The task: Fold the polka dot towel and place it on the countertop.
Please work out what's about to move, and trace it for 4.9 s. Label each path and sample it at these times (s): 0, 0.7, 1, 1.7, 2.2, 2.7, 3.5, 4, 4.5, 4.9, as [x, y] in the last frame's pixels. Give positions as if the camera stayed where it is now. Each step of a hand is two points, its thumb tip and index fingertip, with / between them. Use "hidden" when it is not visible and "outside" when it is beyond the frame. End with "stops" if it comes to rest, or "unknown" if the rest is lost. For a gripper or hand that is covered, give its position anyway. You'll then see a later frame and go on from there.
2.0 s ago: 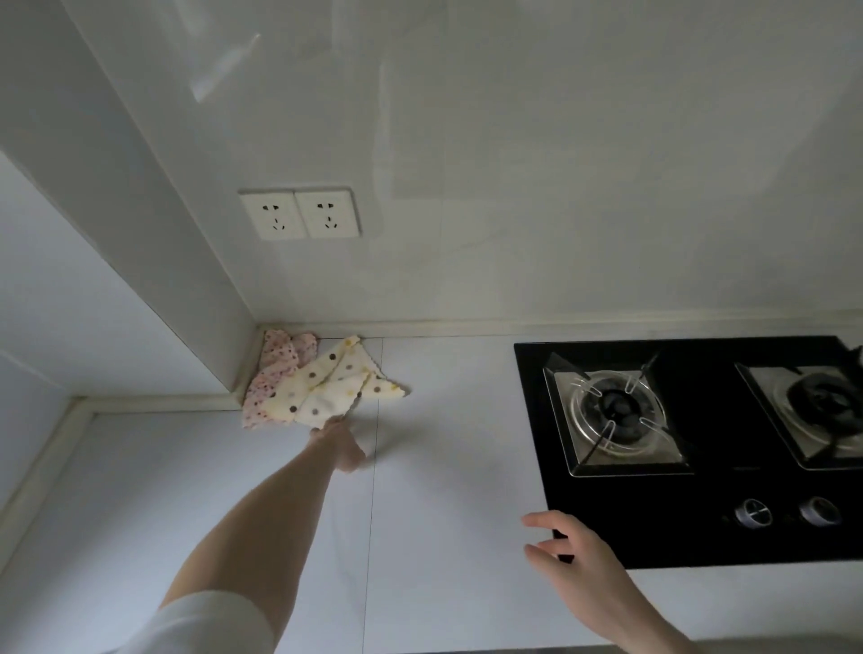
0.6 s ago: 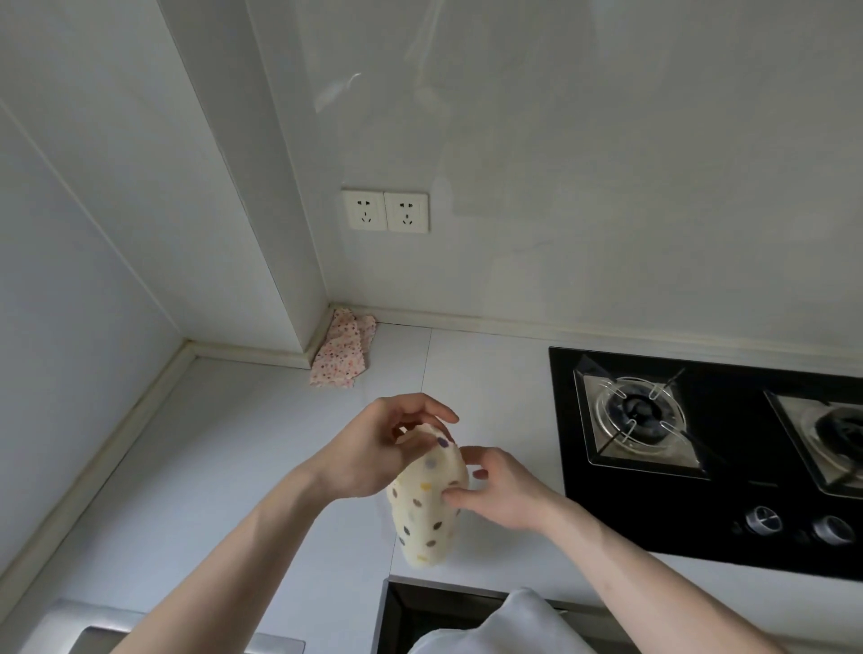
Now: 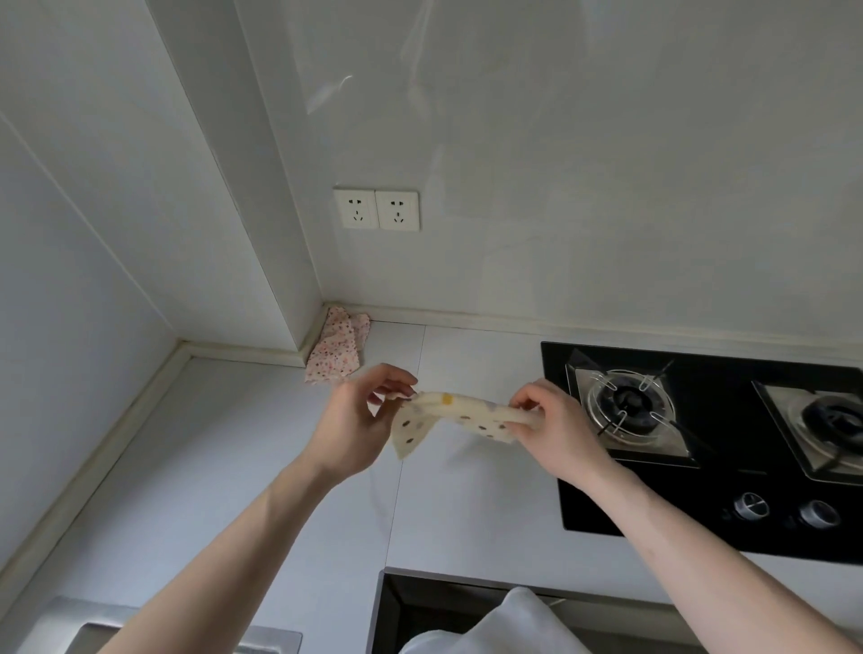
cream polka dot towel: [452, 414] [478, 516] [477, 514] [476, 502] [477, 502] [494, 511] [460, 503] [467, 513] stops
left hand: [395, 396]/[413, 384] [429, 543]/[435, 537] [425, 506]/[426, 511] [417, 462]/[422, 447] [434, 535]/[453, 507] [439, 543]/[457, 515] [418, 517]/[429, 498] [450, 503]/[442, 468] [447, 497]/[448, 489] [442, 489]/[445, 491]
right hand: [509, 424]/[513, 418] [534, 575]/[538, 572] [531, 535]/[535, 520] [538, 499]/[538, 463] [519, 517]/[544, 503] [540, 513]/[543, 510] [465, 519]/[461, 509] [513, 528]/[513, 515] [492, 503]/[499, 483] [492, 511]/[490, 496]

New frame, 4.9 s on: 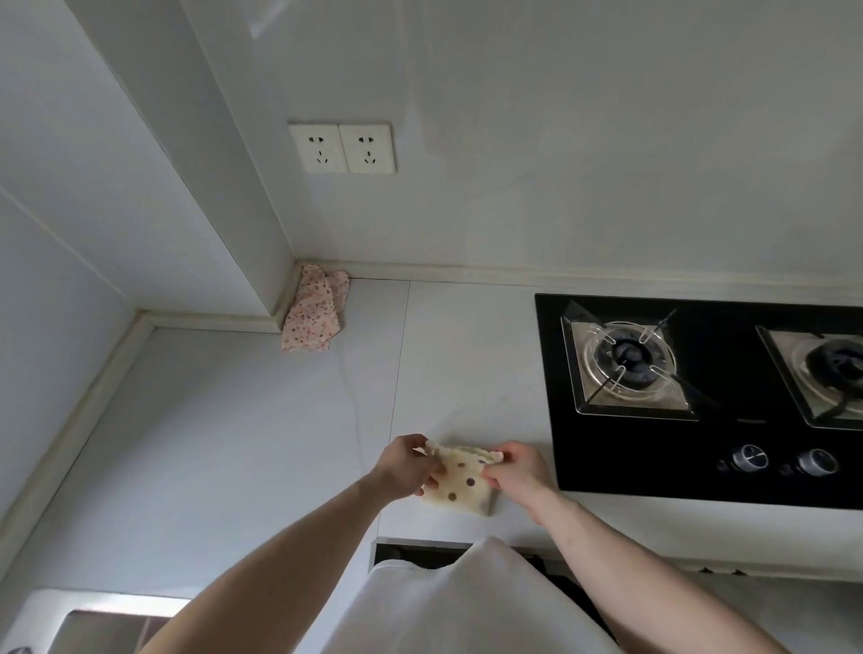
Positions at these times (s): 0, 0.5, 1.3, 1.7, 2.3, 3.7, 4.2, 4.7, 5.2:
cream polka dot towel: [460, 479] [459, 475] [548, 486] [774, 521] outside outside outside outside outside
left hand: [432, 459]/[435, 461] [427, 487]/[435, 461] [512, 462]/[529, 464] [700, 472]/[672, 437] outside outside outside outside outside
right hand: [486, 478]/[483, 463] [484, 498]/[472, 485] [528, 500]/[533, 481] [712, 519]/[699, 501] outside outside outside outside outside

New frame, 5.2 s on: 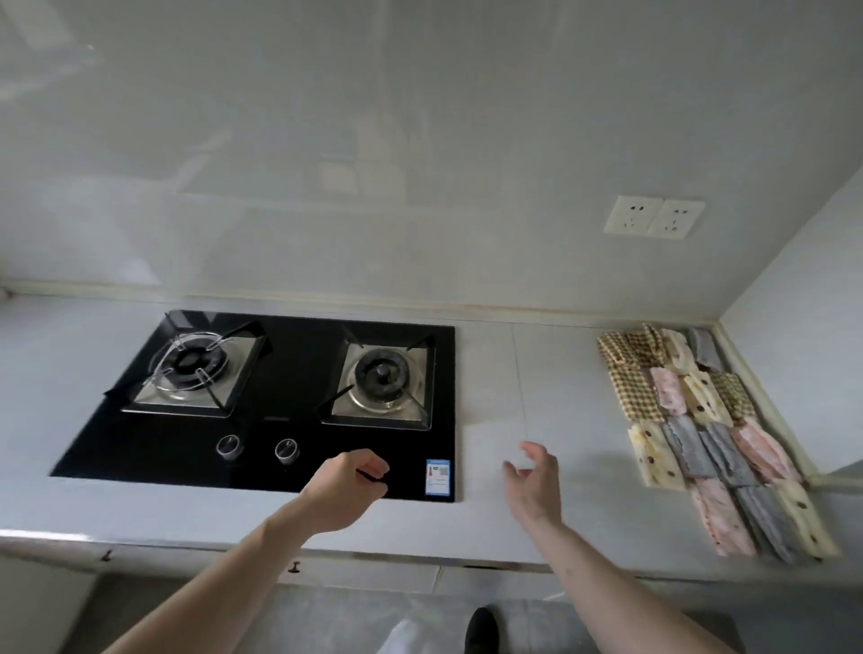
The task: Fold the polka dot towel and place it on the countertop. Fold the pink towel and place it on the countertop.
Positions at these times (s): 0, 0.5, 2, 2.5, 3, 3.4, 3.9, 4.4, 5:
left hand: [376, 487]/[382, 470] [127, 563]/[135, 538] outside outside outside outside outside outside outside
right hand: [502, 465]/[513, 448] [239, 500]/[243, 470] outside outside outside outside outside outside outside

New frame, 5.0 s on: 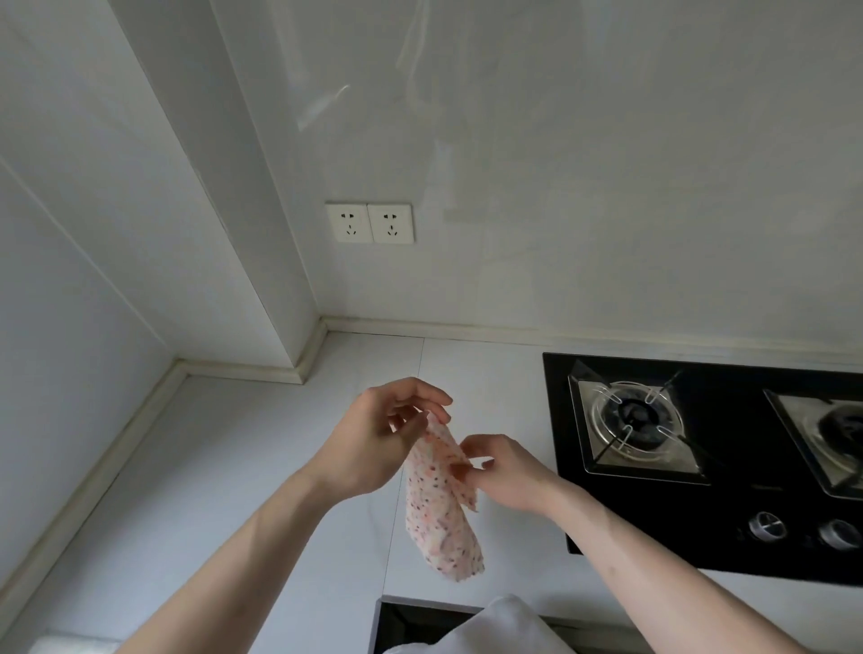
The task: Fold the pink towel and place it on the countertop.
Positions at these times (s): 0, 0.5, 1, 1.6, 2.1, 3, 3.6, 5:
pink speckled towel: [441, 502] [458, 415] [484, 486] [485, 526] [483, 519] [497, 512] [454, 511] [486, 534]
left hand: [414, 415]/[447, 406] [378, 380]/[407, 375] [409, 502]/[422, 505] [410, 503]/[417, 506] [416, 484]/[418, 474] [438, 544]/[448, 521] [430, 563]/[442, 542] [459, 517]/[464, 515]
right hand: [455, 468]/[445, 464] [516, 392]/[518, 390] [545, 526]/[538, 521] [542, 517]/[532, 506] [547, 500]/[539, 483] [544, 499]/[546, 499] [461, 499]/[463, 501] [499, 517]/[498, 487]

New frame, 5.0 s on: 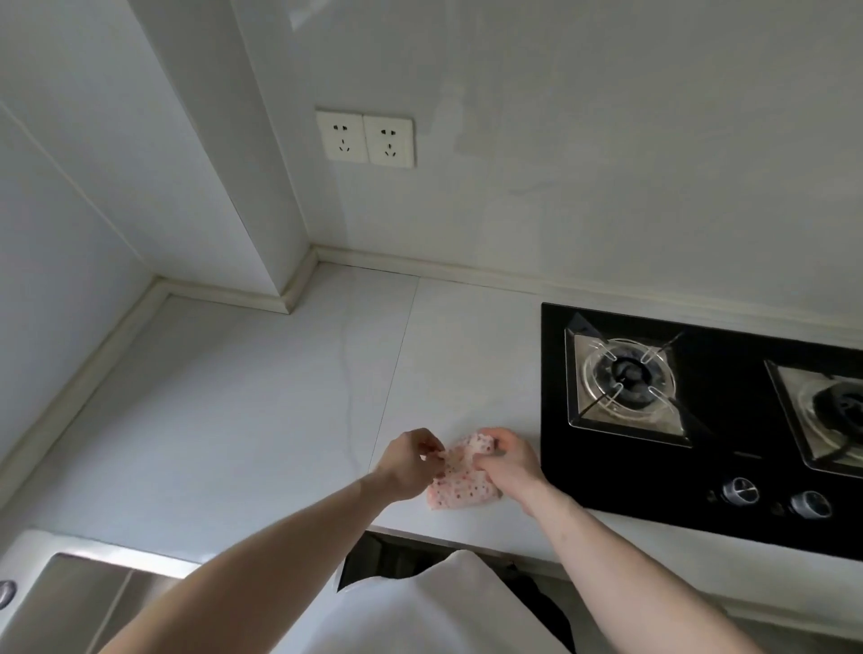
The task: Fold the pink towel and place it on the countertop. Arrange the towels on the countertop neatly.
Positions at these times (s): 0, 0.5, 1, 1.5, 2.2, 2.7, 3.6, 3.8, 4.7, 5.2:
pink speckled towel: [461, 476] [466, 472] [474, 483] [571, 501] outside outside outside outside outside outside
left hand: [435, 458]/[440, 456] [434, 470]/[445, 470] [454, 471]/[449, 449] [527, 486]/[530, 484] outside outside outside outside outside outside
right hand: [475, 461]/[477, 432] [489, 485]/[481, 481] [492, 518]/[477, 490] [561, 499]/[573, 467] outside outside outside outside outside outside

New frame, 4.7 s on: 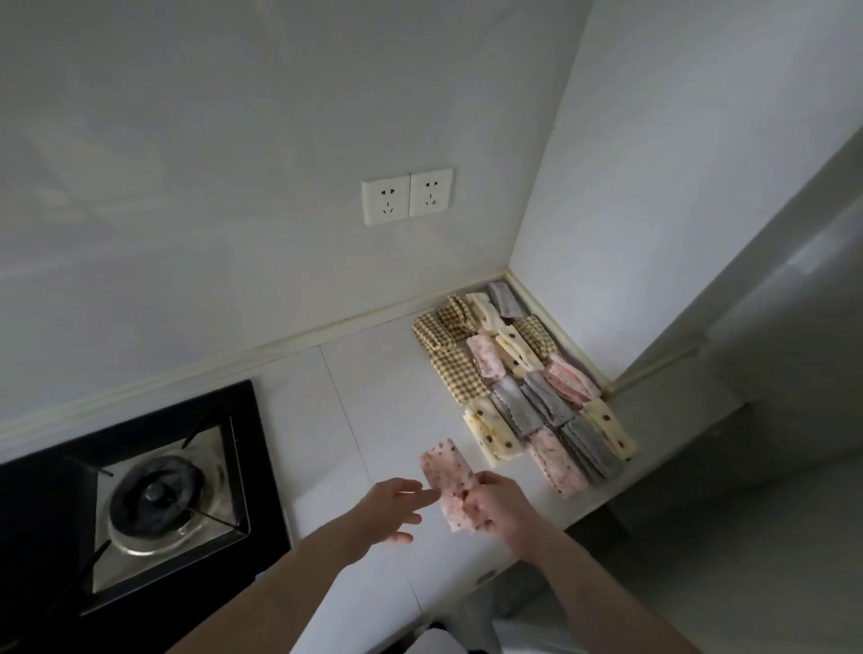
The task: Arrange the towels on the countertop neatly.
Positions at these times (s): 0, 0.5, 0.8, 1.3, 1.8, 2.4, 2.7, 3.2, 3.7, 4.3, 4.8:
pink speckled towel: [452, 484] [427, 450] [420, 383] [431, 324] [437, 317] stops
brown checked towel: [458, 373] [458, 373] [458, 373] [458, 373] [458, 373] [461, 373] [461, 374] [423, 342] [436, 297] [483, 299] [482, 298]
pale pink towel: [485, 357] [485, 357] [485, 357] [485, 357] [485, 357] [483, 347] [483, 338] [458, 300] [467, 284] stops
cream polka dot towel: [516, 351] [516, 351] [516, 351] [516, 351] [516, 351] [516, 351] [516, 351] [516, 351] [516, 351] [510, 349] [522, 300]
left hand: [438, 492]/[424, 488] [416, 447]/[420, 442] [408, 381]/[413, 379] [421, 325]/[421, 325] [428, 317]/[423, 315] [461, 370]/[441, 380] [452, 375]/[453, 378] [418, 343]/[416, 340] [430, 299]/[430, 298] [484, 298]/[463, 279] [482, 308]/[478, 310]
right hand: [471, 502]/[462, 495] [454, 452]/[460, 443] [477, 366]/[483, 353] [454, 334]/[456, 321] [473, 333]/[466, 306] [484, 362]/[493, 346] [497, 346]/[494, 354] [466, 312]/[462, 303] [472, 295]/[478, 294] [517, 348]/[520, 341] [529, 301]/[528, 301]

